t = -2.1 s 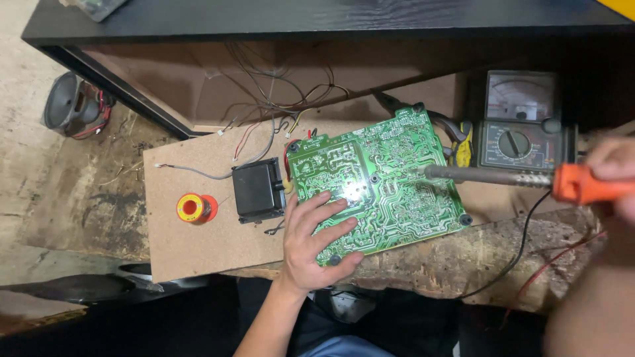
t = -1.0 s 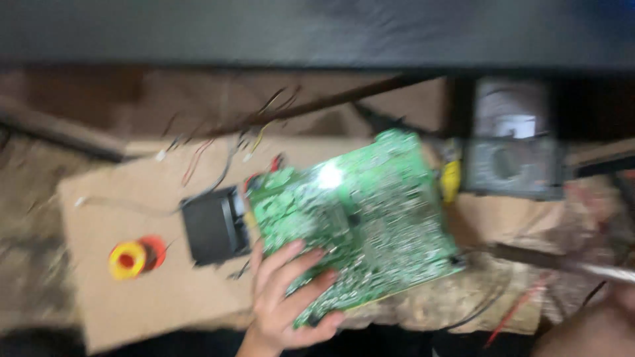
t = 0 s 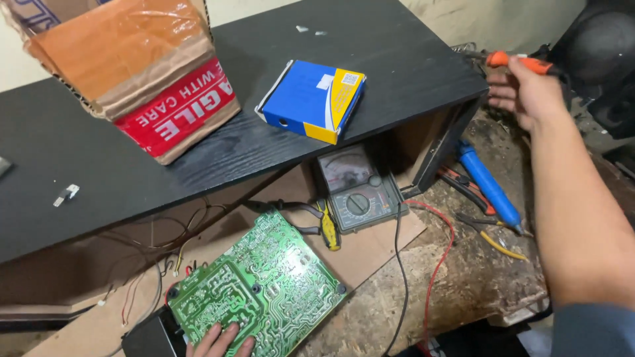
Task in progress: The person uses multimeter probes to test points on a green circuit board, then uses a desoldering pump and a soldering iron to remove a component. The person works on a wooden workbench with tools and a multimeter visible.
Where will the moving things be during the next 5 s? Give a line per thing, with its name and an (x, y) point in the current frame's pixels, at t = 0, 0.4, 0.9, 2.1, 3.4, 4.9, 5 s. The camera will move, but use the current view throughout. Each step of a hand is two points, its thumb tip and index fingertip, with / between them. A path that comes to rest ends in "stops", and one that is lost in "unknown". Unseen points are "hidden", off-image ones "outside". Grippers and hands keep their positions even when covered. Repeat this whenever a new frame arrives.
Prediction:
orange-handled soldering iron: (506, 61) (493, 80) hidden hidden hidden hidden hidden
green circuit board: (258, 288) (253, 300) (239, 301) (247, 291) stops
orange and black cutting pliers: (466, 189) hidden hidden (308, 241) (337, 277) (387, 280) (375, 273)
left hand: outside/(256, 334) outside/(250, 341) outside/(237, 346) outside/(249, 339) stops
right hand: (512, 57)/(499, 70) (432, 181)/(445, 173) (370, 254)/(360, 229) (288, 291)/(283, 290) (313, 296)/(301, 293) (392, 271)/(396, 256) (379, 278)/(388, 259)

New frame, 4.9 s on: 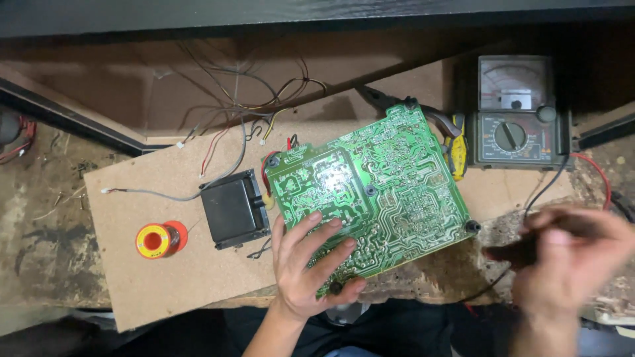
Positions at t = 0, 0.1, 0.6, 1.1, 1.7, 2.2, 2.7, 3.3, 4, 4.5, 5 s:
orange and black cutting pliers: (546, 243) (535, 228) (454, 275) (449, 268) (447, 267) (444, 267) (463, 261) (445, 264) (445, 264) (470, 266) (500, 172)
right hand: (557, 235)/(572, 220) (530, 236)/(561, 220) (444, 283)/(431, 232) (441, 274)/(430, 228) (441, 274)/(431, 225) (439, 273)/(429, 226) (458, 264)/(451, 216) (440, 271)/(428, 220) (440, 272)/(430, 221) (483, 256)/(473, 211) (444, 200)/(435, 182)

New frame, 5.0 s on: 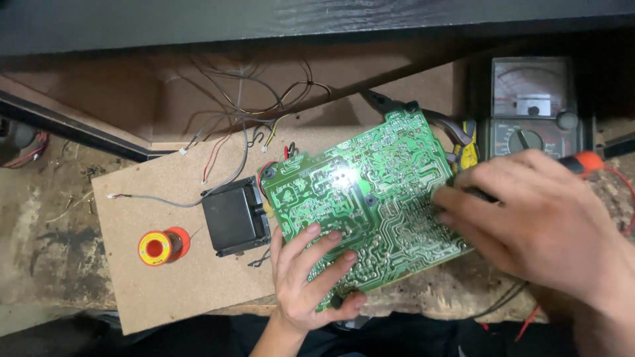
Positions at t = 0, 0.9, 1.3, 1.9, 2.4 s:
orange and black cutting pliers: (516, 183) (487, 222) (541, 202) (619, 173) (634, 223)
left hand: (365, 301)/(353, 258) (362, 288)/(355, 249) (363, 291)/(356, 250) (377, 327)/(351, 308) (437, 336)/(426, 311)
right hand: (450, 217)/(440, 198) (430, 223)/(434, 209) (520, 188)/(514, 159) outside (478, 350)/(489, 328)

